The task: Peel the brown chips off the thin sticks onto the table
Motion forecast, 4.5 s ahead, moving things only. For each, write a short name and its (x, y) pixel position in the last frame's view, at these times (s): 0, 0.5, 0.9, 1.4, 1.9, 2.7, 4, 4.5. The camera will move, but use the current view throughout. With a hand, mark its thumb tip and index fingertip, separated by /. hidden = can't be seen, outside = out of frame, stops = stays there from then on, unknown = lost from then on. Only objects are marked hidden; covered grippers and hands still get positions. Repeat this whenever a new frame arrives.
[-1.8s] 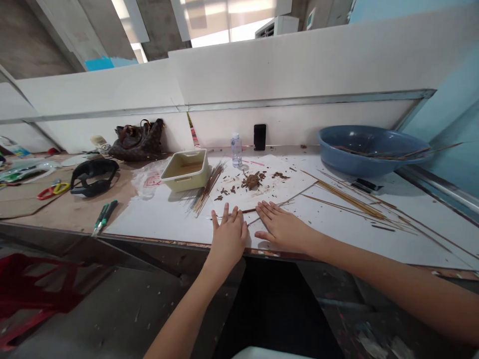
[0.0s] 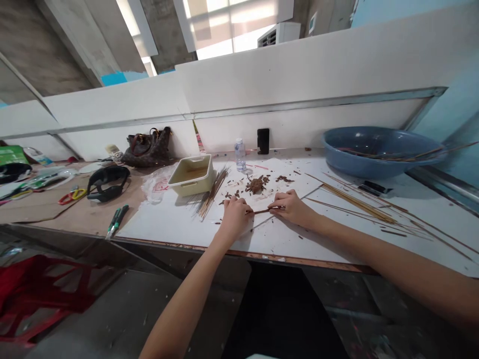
thin stick coated in brown paste: (260, 211) (263, 211) (267, 209) (265, 210) (263, 209) (256, 211) (248, 214) (255, 213)
left hand: (251, 213)/(254, 216) (253, 212)/(254, 210) (267, 210)/(269, 212) (260, 211)/(262, 213) (259, 209)/(260, 210) (243, 220)/(241, 215) (243, 224)/(243, 213) (226, 219)/(231, 221)
right hand: (269, 209)/(268, 211) (272, 205)/(270, 207) (271, 208)/(270, 211) (268, 208)/(268, 211) (266, 207)/(265, 210) (264, 218)/(259, 205) (241, 234)/(240, 215) (274, 208)/(271, 207)

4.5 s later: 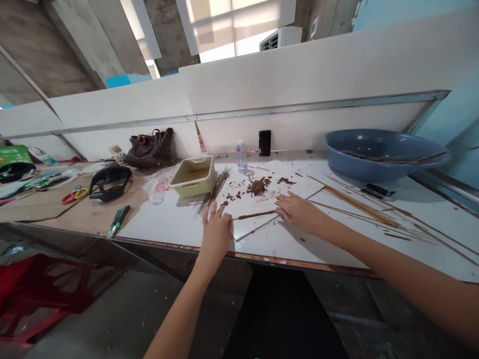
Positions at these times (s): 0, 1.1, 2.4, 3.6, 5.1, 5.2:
thin stick coated in brown paste: (257, 214) (258, 213) (261, 212) (245, 213) stops
left hand: (228, 220)/(232, 222) (221, 225)/(228, 221) (242, 214)/(245, 219) stops
right hand: (275, 210)/(273, 209) (289, 206)/(285, 210) (288, 207)/(288, 212) (244, 215)/(247, 221) (250, 213)/(249, 216) (246, 213)/(246, 216)

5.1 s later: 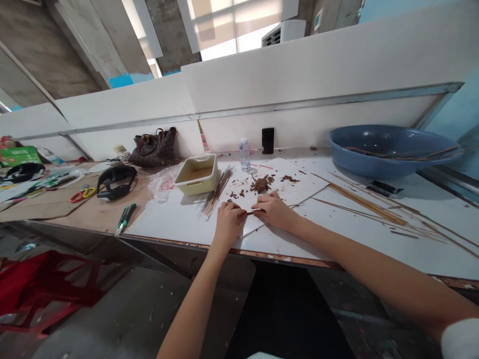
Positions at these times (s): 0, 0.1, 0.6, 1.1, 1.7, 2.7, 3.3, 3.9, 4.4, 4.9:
thin stick coated in brown paste: (251, 212) (249, 212) (250, 213) (260, 210) stops
left hand: (245, 214)/(248, 214) (245, 214)/(246, 214) (243, 213)/(245, 212) (255, 212)/(254, 199) (264, 221)/(258, 206) (263, 221)/(257, 207) (260, 216)/(256, 205) (258, 223)/(258, 208) stops
right hand: (253, 211)/(253, 214) (250, 211)/(249, 214) (250, 207)/(247, 207) (265, 206)/(257, 195) (257, 229)/(258, 208) (258, 227)/(257, 210) (259, 224)/(258, 208) (255, 227)/(252, 211) stops

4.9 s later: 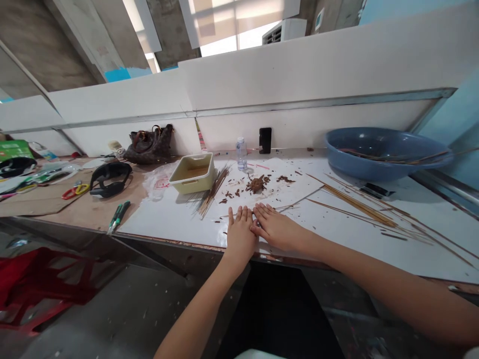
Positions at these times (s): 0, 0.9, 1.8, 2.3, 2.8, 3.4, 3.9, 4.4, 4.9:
left hand: (255, 222)/(252, 210) (256, 226)/(254, 210) (245, 223)/(243, 211) (245, 224)/(245, 214) (243, 224)/(245, 222) (242, 221)/(245, 216) (255, 215)/(258, 213) stops
right hand: (251, 230)/(250, 212) (250, 232)/(250, 214) (248, 234)/(248, 211) (250, 238)/(249, 214) (252, 242)/(250, 219) (253, 217)/(251, 221) (261, 214)/(257, 214) stops

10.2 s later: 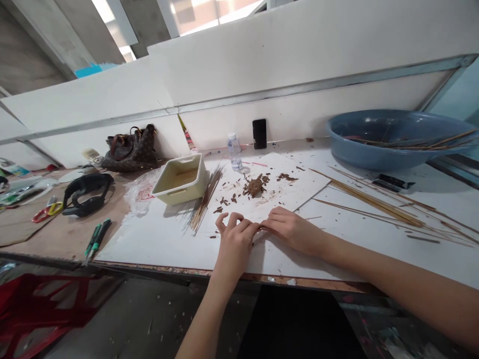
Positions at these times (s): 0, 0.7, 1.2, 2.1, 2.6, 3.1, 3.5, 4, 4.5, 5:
left hand: (254, 228)/(260, 230) (257, 226)/(259, 227) (254, 225)/(255, 222) (245, 223)/(251, 222) (248, 222)/(251, 218) (250, 221)/(252, 222) (250, 222)/(252, 224) (250, 222)/(252, 224) (249, 222)/(251, 223) (253, 224)/(254, 222)
right hand: (266, 230)/(261, 233) (267, 228)/(260, 230) (268, 224)/(262, 226) (272, 222)/(266, 224) (271, 219)/(264, 219) (271, 221)/(262, 216) (273, 220)/(263, 220) (270, 219)/(265, 213) (272, 215)/(270, 219) (269, 221)/(264, 221)

